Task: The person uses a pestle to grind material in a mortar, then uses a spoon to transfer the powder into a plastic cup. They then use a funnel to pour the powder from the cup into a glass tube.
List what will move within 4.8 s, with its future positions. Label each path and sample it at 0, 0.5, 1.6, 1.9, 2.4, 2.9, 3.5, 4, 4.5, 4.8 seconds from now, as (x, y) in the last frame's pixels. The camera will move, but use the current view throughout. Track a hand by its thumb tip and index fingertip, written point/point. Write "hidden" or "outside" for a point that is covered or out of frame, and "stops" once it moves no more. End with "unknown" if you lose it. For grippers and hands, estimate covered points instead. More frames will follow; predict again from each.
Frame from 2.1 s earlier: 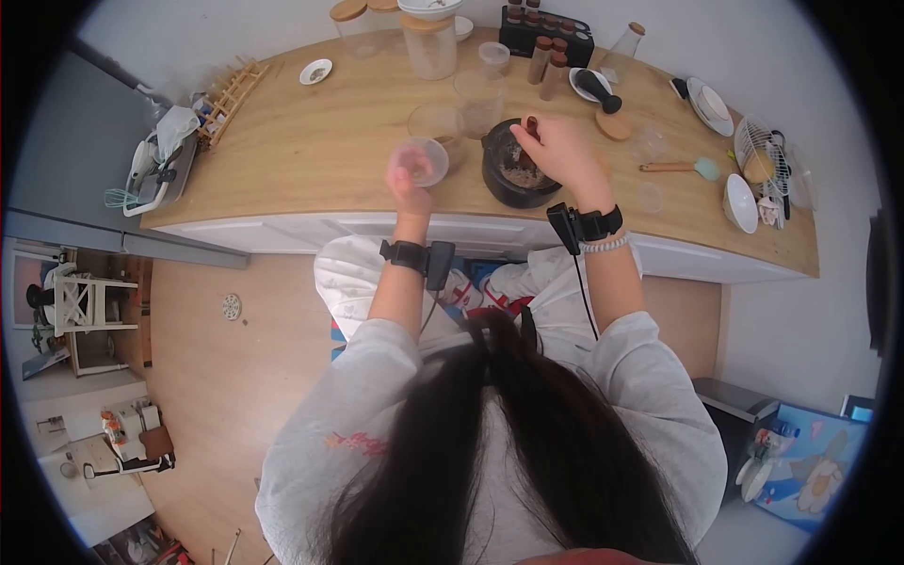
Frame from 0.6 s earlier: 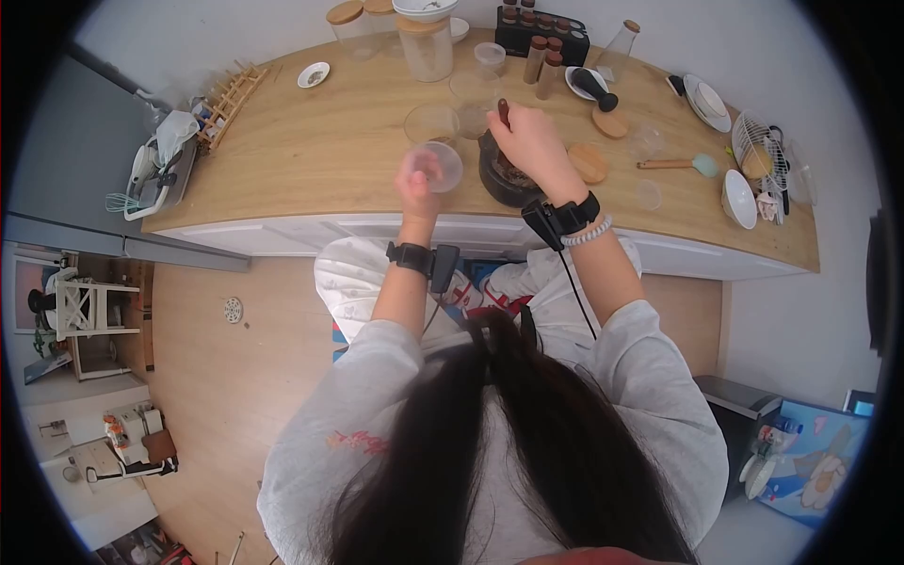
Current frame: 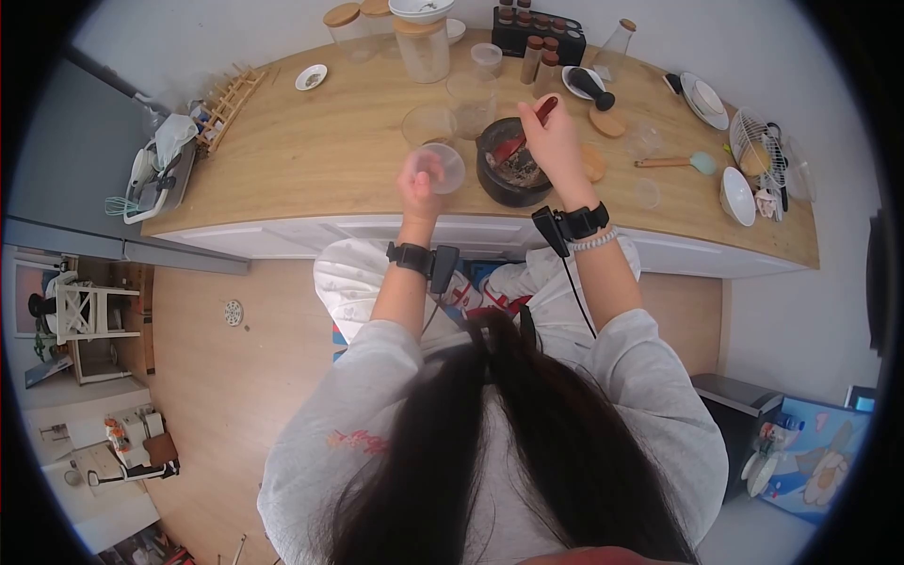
red silicone spatula: (520, 136) (528, 140) (536, 143) (538, 144) (541, 143) (541, 147) (519, 157) (519, 163) (498, 173) (491, 174)
translucent plastic funnel: (436, 168) (439, 170) (441, 171) (442, 172) (443, 174) (453, 174) stops
left hand: (422, 173)/(437, 157) (425, 174)/(438, 158) (428, 176)/(441, 160) (428, 177)/(441, 161) (430, 176)/(443, 162) (434, 176)/(453, 166) stops
right hand: (524, 105)/(536, 115) (534, 111)/(548, 123) (550, 116)/(554, 134) (556, 117)/(559, 134) (566, 119)/(566, 134) (574, 125)/(572, 138) (548, 148)/(541, 148) (539, 156)/(537, 157) (505, 171)/(508, 172) (499, 174)/(502, 172)

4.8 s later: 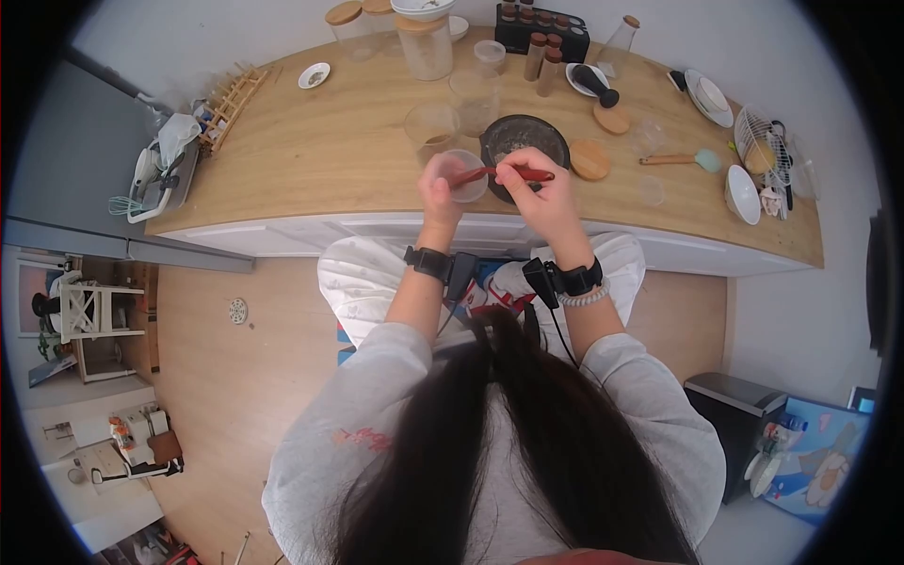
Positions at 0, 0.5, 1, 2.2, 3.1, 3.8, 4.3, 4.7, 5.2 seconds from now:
red silicone spatula: (493, 171) (485, 175) (481, 180) (544, 134) stops
translucent plastic funnel: (459, 175) (453, 173) (449, 173) (397, 120) (428, 67) (449, 63) (459, 61) (476, 71) (484, 74)
glass spice tube: hidden hidden hidden (445, 176) (492, 179) (507, 191) (509, 179) (511, 166) (504, 157)
left hand: (437, 179)/(461, 165) (430, 177)/(456, 162) (427, 175)/(452, 162) (365, 120)/(418, 107) (401, 57)/(477, 54) (451, 32)/(499, 59) (449, 37)/(498, 62) (451, 43)/(509, 68) (447, 51)/(514, 72)
right hand: (501, 171)/(504, 169) (491, 184)/(495, 182) (491, 188)/(493, 184) (553, 135)/(547, 132) stops

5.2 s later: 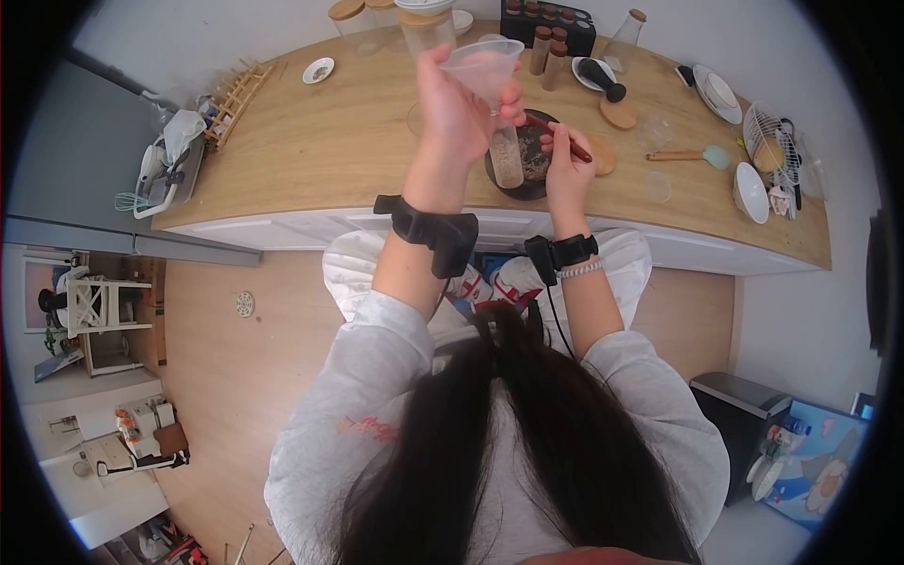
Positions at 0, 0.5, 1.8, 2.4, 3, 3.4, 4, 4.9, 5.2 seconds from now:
red silicone spatula: (549, 130) hidden (545, 127) (545, 127) (545, 127) (547, 128) (554, 134) (541, 140) (546, 158)
translucent plastic funnel: (483, 68) (470, 72) (369, 128) (398, 154) (448, 170) (458, 168) (456, 159) stops
left hand: (444, 46)/(515, 66) (437, 56)/(501, 64) (347, 133)/(365, 118) (371, 161)/(393, 142) (423, 173)/(448, 153) (433, 169)/(457, 152) (432, 162)/(455, 144) stops

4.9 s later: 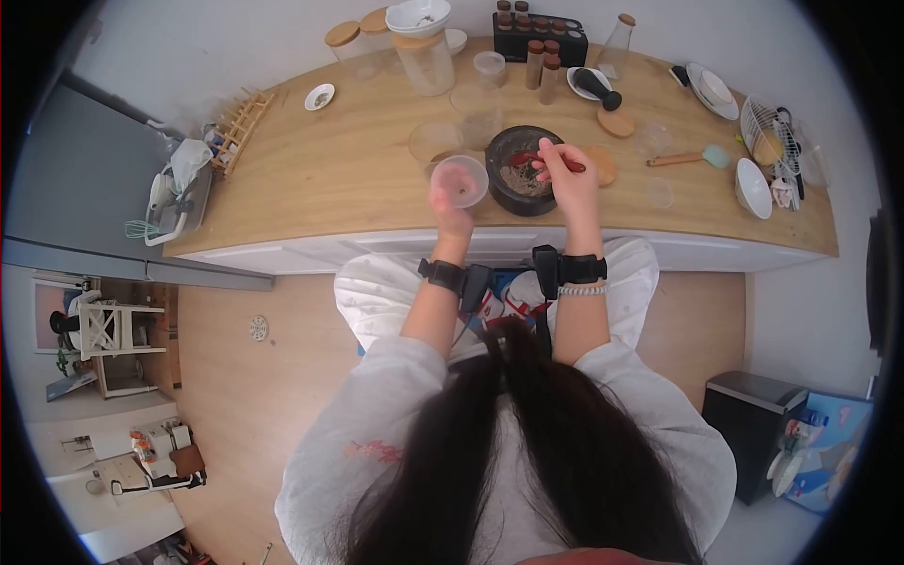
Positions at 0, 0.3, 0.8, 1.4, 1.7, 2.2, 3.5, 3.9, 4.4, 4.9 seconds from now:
red silicone spatula: (540, 158) (546, 175) (534, 161) (562, 155) (557, 156) (551, 159) stops
right hand: (545, 141)/(540, 156) (548, 151)/(545, 167) (562, 147)/(544, 150) (575, 151)/(566, 145) (568, 153)/(562, 149) (563, 154)/(556, 151) (558, 160)/(555, 160) (557, 159)/(554, 160) (559, 161)/(559, 162) (560, 160)/(561, 157)

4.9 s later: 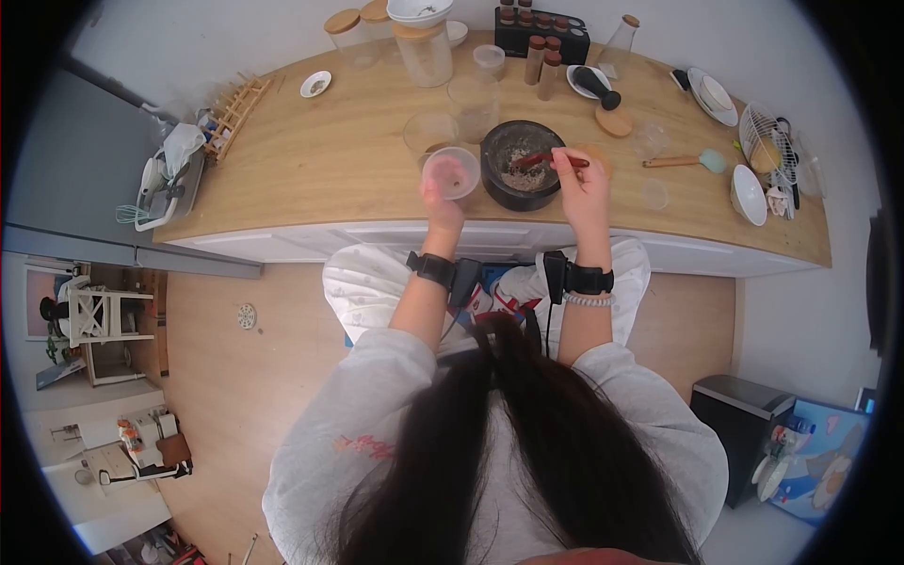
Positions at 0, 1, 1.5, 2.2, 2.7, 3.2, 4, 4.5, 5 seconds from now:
red silicone spatula: (547, 158) (548, 158) (547, 159) (498, 143) (506, 141) (512, 135) (522, 133) (526, 134) (537, 141)
right hand: (557, 156)/(558, 153) (559, 157)/(560, 154) (552, 159)/(556, 157) (490, 146)/(506, 150) (489, 114)/(509, 124) (505, 96)/(520, 111) (522, 94)/(530, 114) (531, 95)/(535, 115) (552, 110)/(548, 127)

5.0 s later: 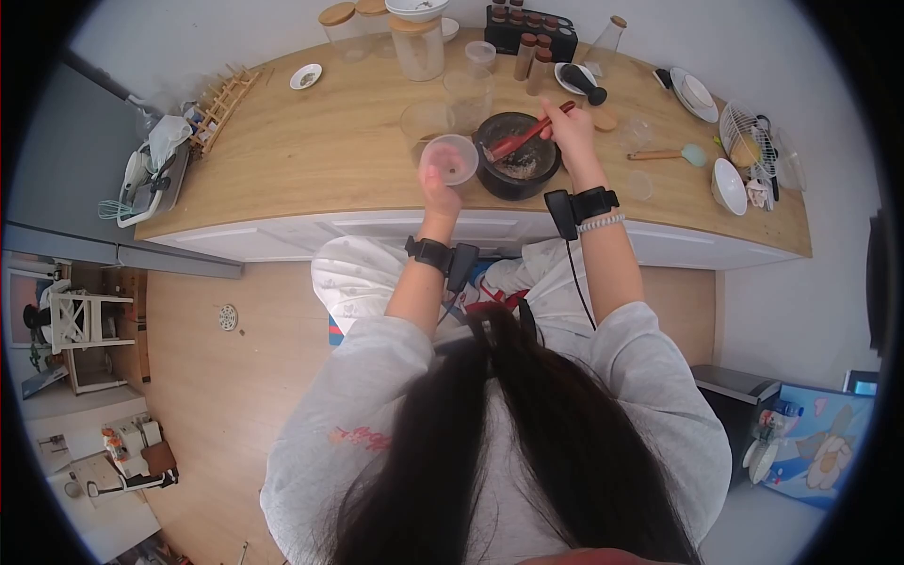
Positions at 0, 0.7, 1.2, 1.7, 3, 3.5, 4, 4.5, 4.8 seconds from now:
right hand: (545, 102)/(541, 118) (554, 117)/(549, 129) (558, 116)/(549, 128) (557, 120)/(549, 133) (561, 121)/(552, 132) (571, 124)/(560, 132) (550, 121)/(537, 126) (568, 133)/(554, 131) (569, 130)/(562, 130)

